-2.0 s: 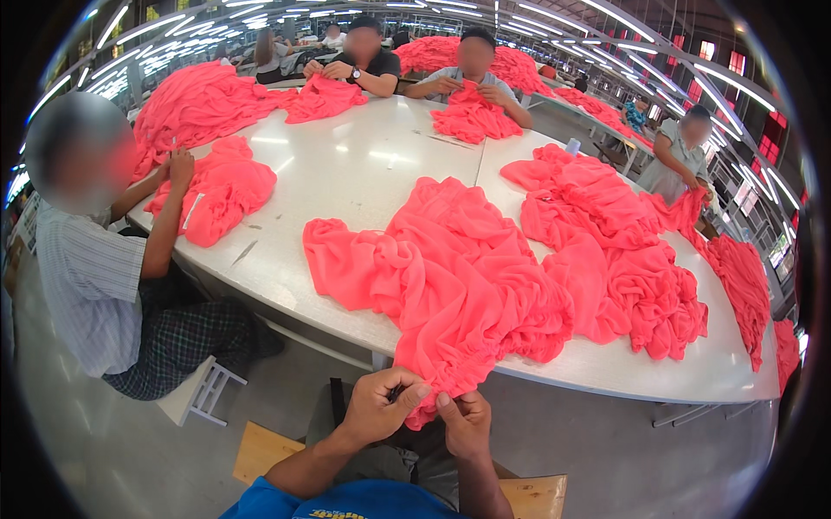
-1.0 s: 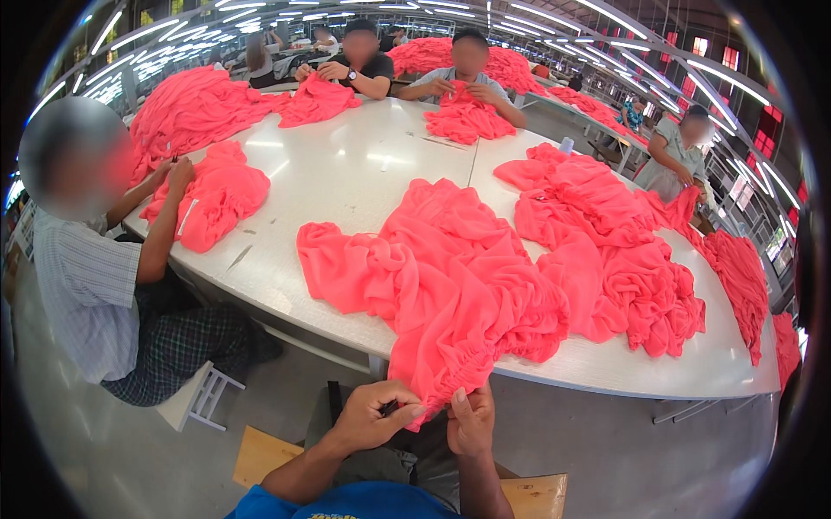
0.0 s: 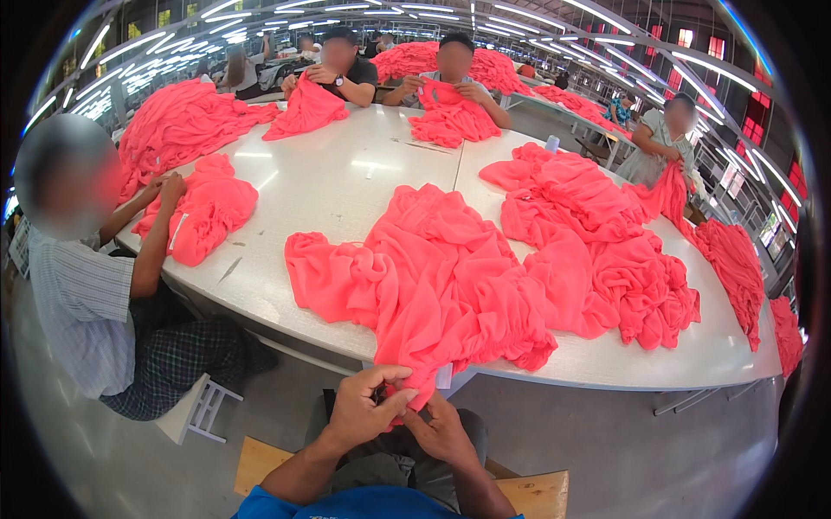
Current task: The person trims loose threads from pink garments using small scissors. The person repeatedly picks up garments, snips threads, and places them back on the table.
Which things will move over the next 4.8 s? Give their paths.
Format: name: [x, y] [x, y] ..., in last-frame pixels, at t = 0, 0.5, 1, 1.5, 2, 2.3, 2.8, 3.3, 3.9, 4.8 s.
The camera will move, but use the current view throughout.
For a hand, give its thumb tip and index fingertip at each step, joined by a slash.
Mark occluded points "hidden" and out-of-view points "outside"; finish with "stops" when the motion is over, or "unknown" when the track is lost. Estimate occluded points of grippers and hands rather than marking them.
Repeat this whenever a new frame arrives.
pink garment with elastic waistband: [430, 293] [427, 294] [430, 297] [439, 280] [421, 252] [421, 256] [414, 250] [416, 251] [408, 252] [407, 252]
small black thread scissors with blue strap: [379, 393] [357, 385] [342, 373] [336, 250] [366, 197] [355, 212] [335, 204] [328, 203] [330, 204] [336, 206]
left hand: [411, 393]/[407, 375] [386, 381]/[384, 367] [369, 367]/[366, 356] [354, 232]/[356, 223] [372, 194]/[372, 186] [362, 205]/[363, 196] [342, 191]/[341, 183] [335, 189]/[332, 182] [338, 190]/[335, 184] [342, 193]/[340, 188]
right hand: [402, 408]/[405, 379] [474, 361]/[496, 335] [511, 355]/[536, 334] [528, 297]/[541, 286] [500, 235]/[510, 217] [515, 241]/[526, 217] [528, 249]/[527, 224] [530, 247]/[522, 226] [496, 262]/[489, 253] [479, 262]/[483, 255]

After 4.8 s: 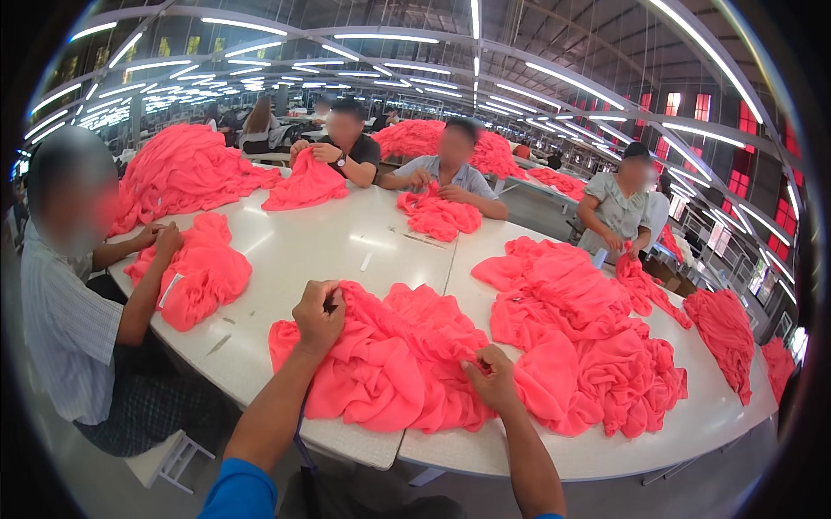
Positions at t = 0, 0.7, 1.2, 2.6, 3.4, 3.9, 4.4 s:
pink garment with elastic waistband: [396, 356] [400, 356] [402, 357] [413, 361] [418, 355] stops
small black thread scissors with blue strap: [330, 304] [332, 306] [334, 307] [350, 319] [449, 397] [436, 372] [436, 372]
left hand: [337, 291]/[335, 286] [338, 294]/[338, 288] [340, 295]/[341, 289] [364, 309]/[366, 305] [464, 414]/[461, 409] [443, 369]/[454, 351] [446, 366]/[447, 356]
right hand: [466, 367]/[471, 359] [490, 350]/[495, 352] [495, 349]/[499, 350] [508, 338]/[505, 323] [503, 343]/[519, 321] [516, 344]/[521, 330] [521, 348]/[520, 337]

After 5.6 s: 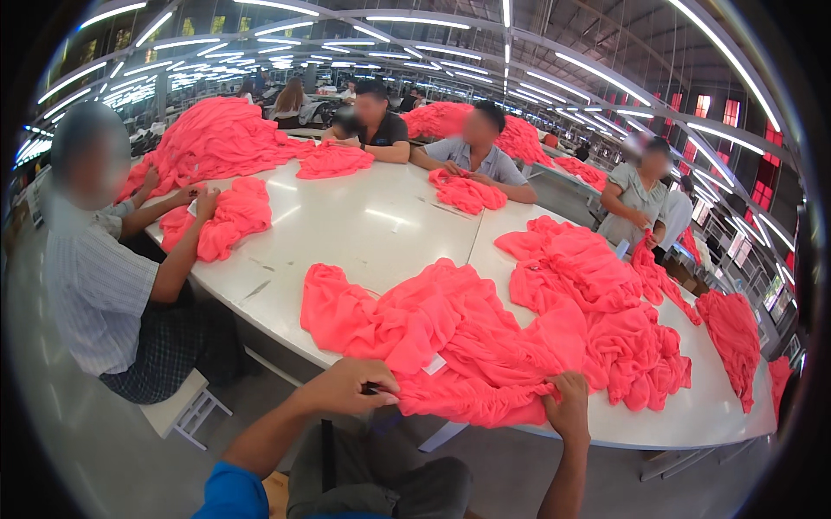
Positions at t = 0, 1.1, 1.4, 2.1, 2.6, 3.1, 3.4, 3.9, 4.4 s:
pink garment with elastic waistband: [441, 340] [429, 336] [422, 322] [438, 328] [438, 303] [441, 279] [449, 276] [452, 274] [443, 276]
small black thread scissors with blue strap: [371, 388] [291, 314] [323, 322] [346, 267] [371, 287] [390, 291] [418, 283] [434, 306] [443, 313]
left hand: [389, 400]/[392, 390] [302, 298]/[314, 298] [339, 325]/[338, 314] [355, 264]/[367, 267] [376, 287]/[375, 284] [404, 289]/[404, 309] [432, 281]/[434, 299] [454, 307]/[451, 307] [454, 318]/[455, 303]
right hand: [547, 397]/[550, 384] [390, 393]/[417, 348] [428, 293]/[457, 260] [420, 408]/[435, 369] [450, 353]/[458, 329] [448, 322]/[455, 302] [449, 318]/[458, 295] [441, 332]/[468, 286] [439, 340]/[472, 288]

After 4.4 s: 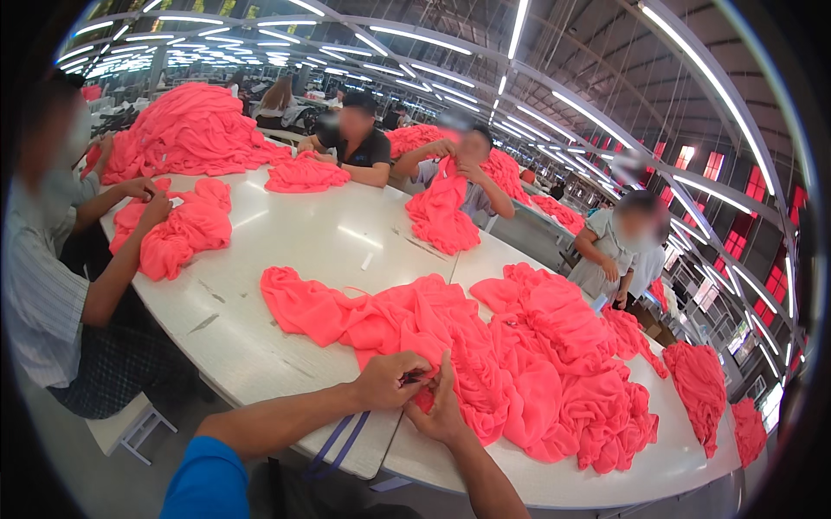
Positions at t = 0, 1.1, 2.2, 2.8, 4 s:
pink garment with elastic waistband: [415, 335] [419, 341] [429, 349] stops
small black thread scissors with blue strap: [412, 376] [372, 323] [347, 299] [352, 302] [392, 346]
left hand: [424, 383]/[426, 368] [380, 322]/[382, 315] [353, 301]/[355, 295] [357, 303]/[358, 296] [399, 344]/[408, 320]
right hand: [404, 403]/[447, 352] [468, 376]/[477, 367] [500, 358]/[500, 351] [497, 357]/[497, 351] [476, 363]/[480, 354]

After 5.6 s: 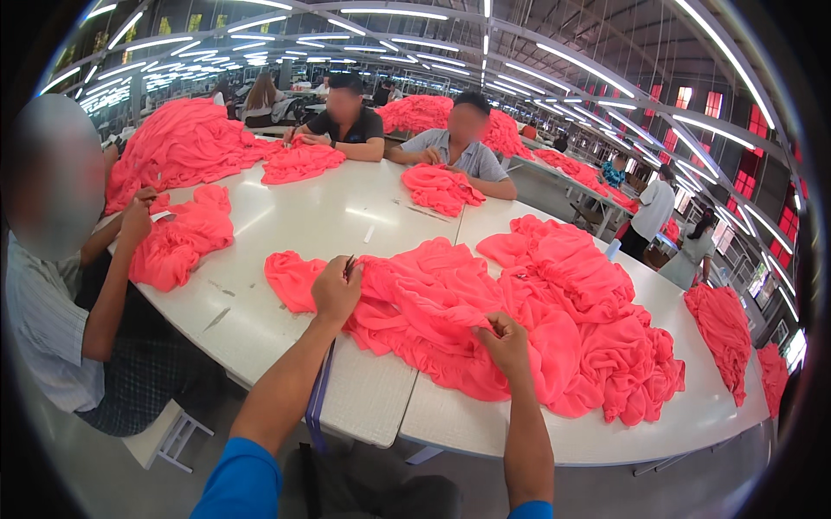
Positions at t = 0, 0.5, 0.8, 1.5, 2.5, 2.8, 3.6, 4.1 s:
pink garment with elastic waistband: [432, 309] [432, 310] [433, 310] [436, 308] [421, 306] stops
small black thread scissors with blue strap: [349, 269] [349, 270] [350, 270] [408, 336] [424, 353] [424, 355] [421, 349] [415, 352]
left hand: [360, 267]/[352, 266] [358, 267]/[350, 267] [360, 269]/[352, 268] [414, 339]/[418, 331] [426, 359]/[427, 351] [425, 360]/[427, 352] [423, 354]/[425, 346] [418, 356]/[422, 348]
right hand: [477, 326]/[481, 323] [479, 323]/[480, 343] [484, 322]/[472, 329] [495, 315]/[494, 298] [510, 315]/[513, 308] [496, 321]/[499, 313] outside [670, 448]/[671, 462]

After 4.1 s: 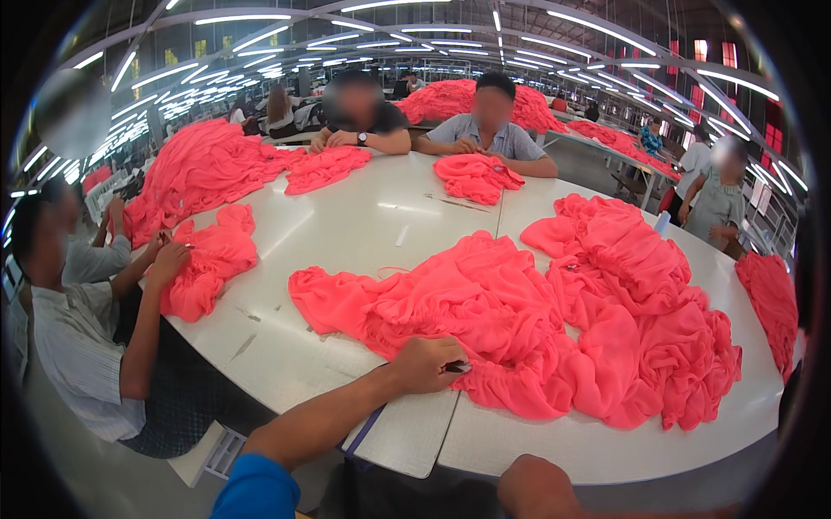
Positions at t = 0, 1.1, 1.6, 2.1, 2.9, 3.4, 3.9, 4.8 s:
pink garment with elastic waistband: [454, 314] [473, 313] stops

